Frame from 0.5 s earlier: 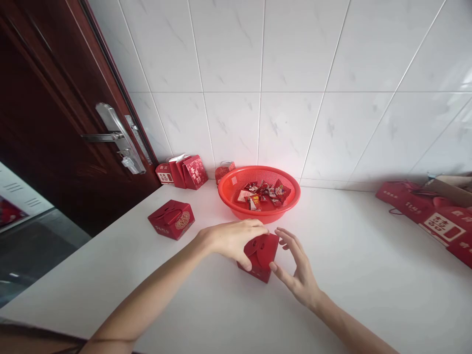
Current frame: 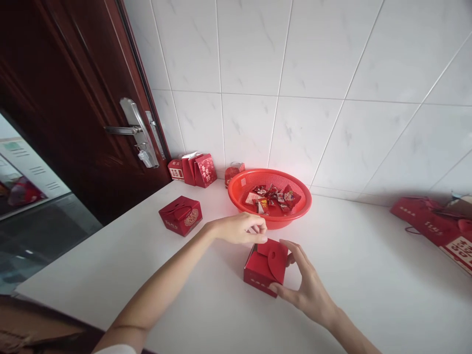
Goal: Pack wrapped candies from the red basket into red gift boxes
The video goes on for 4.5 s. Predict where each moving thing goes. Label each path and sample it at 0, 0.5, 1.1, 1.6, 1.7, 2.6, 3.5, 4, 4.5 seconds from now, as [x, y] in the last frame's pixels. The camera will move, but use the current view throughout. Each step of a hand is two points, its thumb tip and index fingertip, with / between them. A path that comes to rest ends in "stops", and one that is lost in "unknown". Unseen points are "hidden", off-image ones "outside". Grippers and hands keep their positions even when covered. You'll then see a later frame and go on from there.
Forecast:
red gift box with white interior: [266, 266] [264, 271] [262, 275] [261, 272] [261, 274] [263, 264] [261, 264] [257, 258] [255, 257]
left hand: [268, 239]/[260, 239] [252, 249]/[261, 242] [248, 253]/[266, 255] [270, 235]/[265, 240] [271, 232]/[266, 235] [275, 258]/[266, 261] [269, 245]/[262, 255] [243, 265]/[256, 231] [229, 270]/[260, 231]
right hand: [272, 280]/[278, 242] [274, 290]/[277, 246] [290, 266]/[294, 271] [286, 275]/[277, 268] [284, 278]/[273, 261] [278, 275]/[282, 243] [275, 275]/[282, 243] stops

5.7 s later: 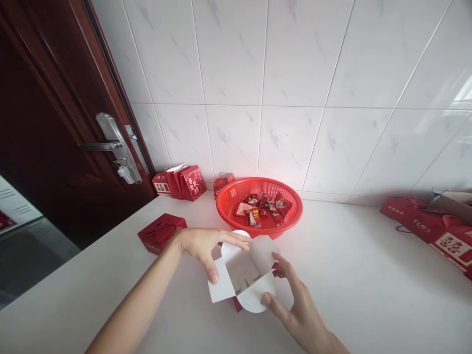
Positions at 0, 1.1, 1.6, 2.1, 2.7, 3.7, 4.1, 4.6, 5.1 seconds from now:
bunch of red wrapped candies: hidden hidden hidden hidden hidden hidden [261, 192] [288, 195] [287, 200]
left hand: [219, 295]/[251, 251] [268, 214]/[271, 202] unknown

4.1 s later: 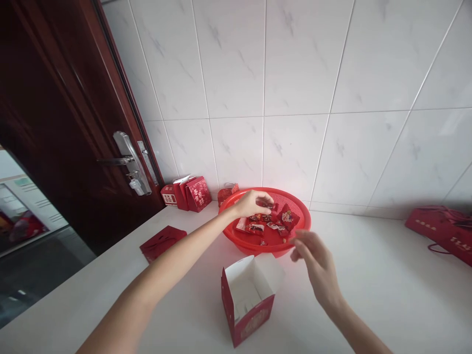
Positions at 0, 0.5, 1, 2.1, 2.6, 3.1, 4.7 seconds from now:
bunch of red wrapped candies: [265, 204] [294, 208] [293, 212] [294, 213] [286, 203] stops
left hand: [270, 213]/[273, 206] [279, 213]/[285, 209] [282, 234]/[284, 231] [264, 219]/[268, 208] [276, 202]/[278, 192] [259, 221]/[256, 217] [257, 226]/[256, 221]
right hand: [295, 238]/[293, 237] [294, 198]/[297, 200] [294, 203]/[300, 202] [292, 202]/[300, 202] [283, 202]/[290, 203] [281, 205]/[286, 204] [286, 204]/[288, 202]

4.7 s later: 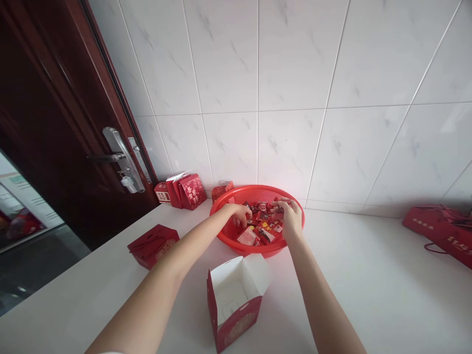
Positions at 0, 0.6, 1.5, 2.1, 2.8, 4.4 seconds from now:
left hand: [252, 225]/[250, 219] [248, 227]/[255, 219] [255, 211]/[258, 205] [251, 221]/[256, 222] [260, 230]/[267, 223] [265, 225]/[274, 222]

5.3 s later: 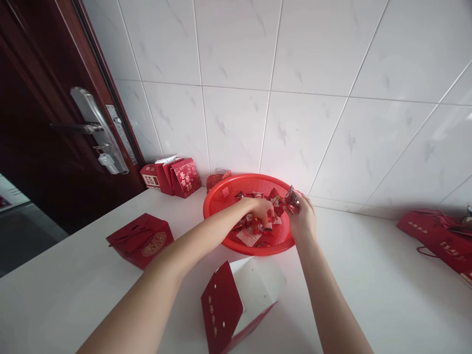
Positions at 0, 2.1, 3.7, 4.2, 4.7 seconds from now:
bunch of red wrapped candies: [291, 202] [290, 193] [286, 193] stops
pale pink candy packet: [249, 237] [249, 237] [249, 205] [230, 208] [234, 225]
left hand: [267, 226]/[269, 218] [255, 218]/[254, 209] [246, 209]/[242, 206] [241, 201]/[237, 199] [242, 217]/[249, 210]

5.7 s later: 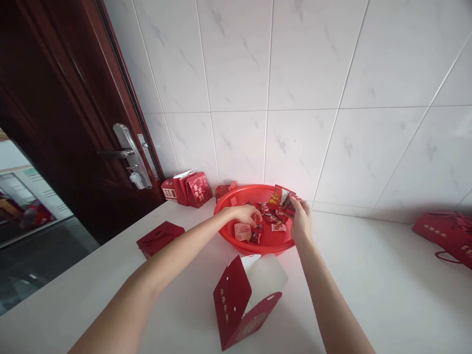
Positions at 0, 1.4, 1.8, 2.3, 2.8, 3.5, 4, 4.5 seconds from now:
red gift box with white interior: [247, 299] [237, 315] [249, 311] [254, 308] [254, 308] [263, 304] [268, 301] [262, 305]
bunch of red wrapped candies: [284, 200] [253, 233] [258, 240] [261, 238] [269, 235] [267, 269] [273, 282] [262, 289]
left hand: [254, 227]/[261, 223] [224, 287]/[247, 239] [244, 260]/[259, 254] [253, 240]/[265, 221] [259, 250]/[267, 215] unknown
right hand: [290, 196]/[294, 204] [262, 232]/[259, 229] [257, 246]/[257, 247] [259, 252]/[260, 248] [278, 226]/[281, 227] [273, 267]/[274, 272] [282, 288]/[277, 294] [274, 281]/[270, 284]

